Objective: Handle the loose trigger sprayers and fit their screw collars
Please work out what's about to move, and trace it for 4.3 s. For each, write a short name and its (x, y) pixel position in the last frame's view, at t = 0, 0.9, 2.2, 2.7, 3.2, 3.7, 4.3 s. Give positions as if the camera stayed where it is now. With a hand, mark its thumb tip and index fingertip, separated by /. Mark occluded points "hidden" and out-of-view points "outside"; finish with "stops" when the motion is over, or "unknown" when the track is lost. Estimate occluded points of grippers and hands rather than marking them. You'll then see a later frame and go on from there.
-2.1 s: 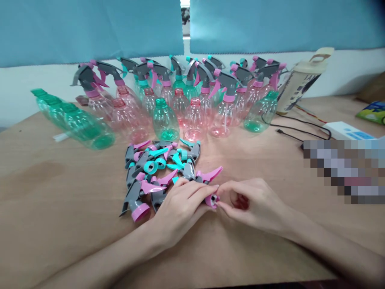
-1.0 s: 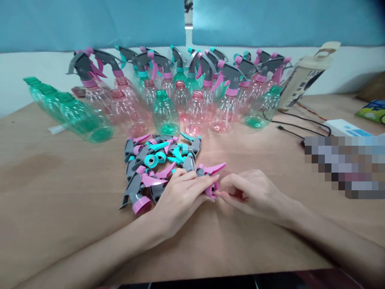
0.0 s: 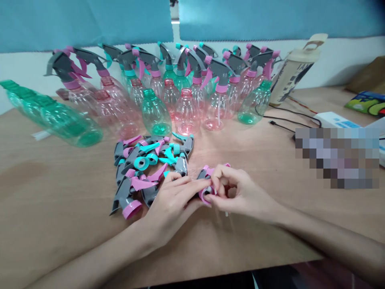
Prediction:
left hand: (207, 196)/(212, 187) (203, 193)/(208, 181) (206, 196)/(210, 188) (212, 206)/(214, 188) (210, 203)/(206, 183) (211, 207)/(206, 188) (205, 192)/(210, 193)
right hand: (208, 202)/(218, 195) (214, 195)/(207, 187) (213, 196)/(209, 195) (223, 202)/(225, 201) (212, 218)/(217, 180) (209, 214)/(203, 186) (214, 199)/(202, 179)

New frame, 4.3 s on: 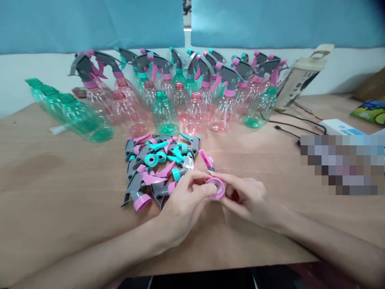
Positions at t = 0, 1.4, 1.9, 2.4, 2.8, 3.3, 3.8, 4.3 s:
gray trigger sprayer with pink collar: (214, 181) (273, 145) (279, 145) stops
gray trigger sprayer with pink collar: (137, 189) (137, 189) (137, 189) (137, 189) (141, 198) (172, 200) (217, 180) (216, 181)
left hand: (213, 188)/(218, 189) (228, 195)/(244, 189) (201, 197)/(214, 192) (102, 220)/(121, 209) (139, 211)/(151, 198) (176, 211)/(172, 196) (220, 191)/(226, 181) (223, 189)/(222, 180)
right hand: (220, 195)/(210, 176) (280, 148)/(273, 144) (243, 178)/(233, 173) (177, 206)/(174, 193) (162, 220)/(159, 189) (204, 172)/(207, 162) (234, 161)/(232, 163) (235, 177)/(227, 186)

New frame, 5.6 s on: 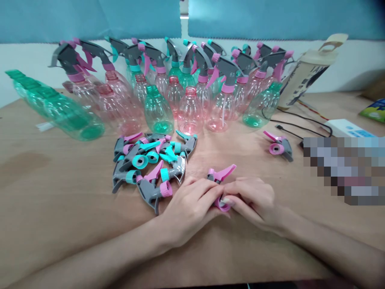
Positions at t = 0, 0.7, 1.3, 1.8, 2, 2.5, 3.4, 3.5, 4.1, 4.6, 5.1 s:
gray trigger sprayer with pink collar: (219, 187) (217, 185) (214, 183) stops
left hand: (230, 209)/(227, 194) (232, 209)/(228, 193) (225, 203)/(225, 183) (219, 198)/(223, 182) (218, 197)/(222, 181) (221, 200)/(224, 182) (221, 199)/(224, 180) (221, 198)/(224, 179) (220, 196)/(223, 180) stops
right hand: (226, 199)/(219, 200) (216, 212)/(225, 214) (223, 191)/(231, 195) (229, 180)/(235, 184) (233, 174)/(238, 179) (221, 194)/(219, 185) (228, 195)/(221, 189) (228, 195)/(219, 188) (226, 197)/(218, 188) (221, 193)/(219, 186) (223, 195)/(220, 191)

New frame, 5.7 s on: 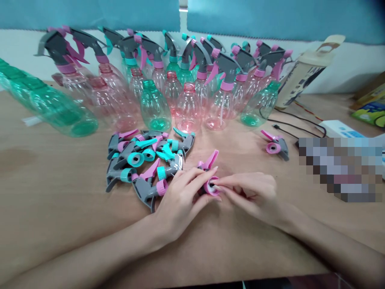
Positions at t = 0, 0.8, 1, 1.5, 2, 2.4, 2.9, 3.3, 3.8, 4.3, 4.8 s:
gray trigger sprayer with pink collar: (209, 179) (213, 183) (212, 181) (212, 182) (216, 185) (224, 183) (286, 171) (292, 176) stops
gray trigger sprayer with pink collar: (146, 189) (146, 189) (146, 189) (146, 189) (146, 189) (146, 189) (146, 189) (146, 189) (146, 189) (154, 193) (183, 219)
left hand: (214, 192)/(220, 172) (221, 202)/(221, 182) (217, 197)/(219, 180) (216, 198)/(217, 175) (212, 195)/(215, 172) (210, 190)/(219, 169) (211, 200)/(222, 192) (193, 202)/(201, 194) (136, 207)/(144, 195) (165, 202)/(156, 195) (195, 234)/(186, 224)
right hand: (223, 189)/(214, 186) (224, 189)/(223, 187) (219, 198)/(217, 193) (216, 210)/(222, 177) (211, 202)/(217, 183) (214, 197)/(218, 174) (284, 172)/(288, 160) (273, 181)/(287, 170) (237, 177)/(244, 168) (196, 187)/(194, 187) (207, 180)/(205, 175)

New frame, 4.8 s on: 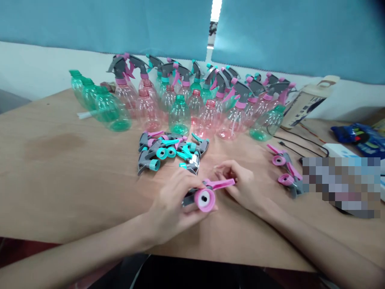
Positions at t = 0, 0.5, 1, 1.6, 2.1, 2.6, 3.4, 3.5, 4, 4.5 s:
gray trigger sprayer with pink collar: (203, 194) (227, 178) (215, 173) (216, 166) (210, 162) (214, 158) stops
gray trigger sprayer with teal collar: (192, 164) (192, 164) (189, 168) (186, 173) (197, 189) (205, 191) (209, 176) (206, 171) (207, 172) (212, 184)
left hand: (211, 207)/(207, 195) (227, 184)/(226, 173) (210, 171)/(210, 158) (192, 188)/(190, 170) (189, 207)/(205, 195) (209, 189)/(214, 194) (213, 176)/(213, 167) (209, 169)/(210, 162) (207, 172)/(211, 165) (214, 183)/(222, 167)
right hand: (219, 174)/(218, 171) (227, 161)/(228, 156) (217, 172)/(222, 163) (209, 175)/(213, 165) (216, 175)/(215, 158) (227, 165)/(227, 159) (223, 171)/(222, 168) (221, 177)/(219, 168) (213, 188)/(210, 169) (217, 188)/(214, 176)

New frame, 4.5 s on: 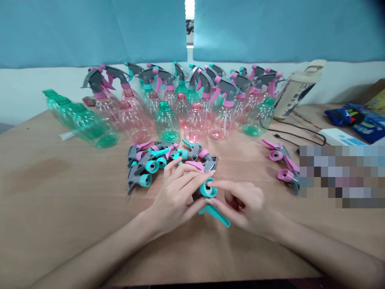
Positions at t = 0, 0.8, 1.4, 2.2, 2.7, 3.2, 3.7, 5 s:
gray trigger sprayer with teal collar: (207, 197) (210, 204) (211, 206) (212, 204) (213, 207) (212, 206) stops
left hand: (210, 195)/(215, 178) (213, 200)/(220, 180) (213, 200)/(216, 189) (217, 202)/(217, 190) (219, 202)/(219, 193) (218, 202)/(220, 195) (217, 206)/(219, 201) (215, 201)/(220, 191)
right hand: (213, 201)/(209, 188) (209, 210)/(213, 191) (211, 211)/(209, 188) (208, 211)/(211, 189) (210, 208)/(215, 194) (208, 210)/(210, 192) (217, 199)/(213, 197) (221, 186)/(218, 186)

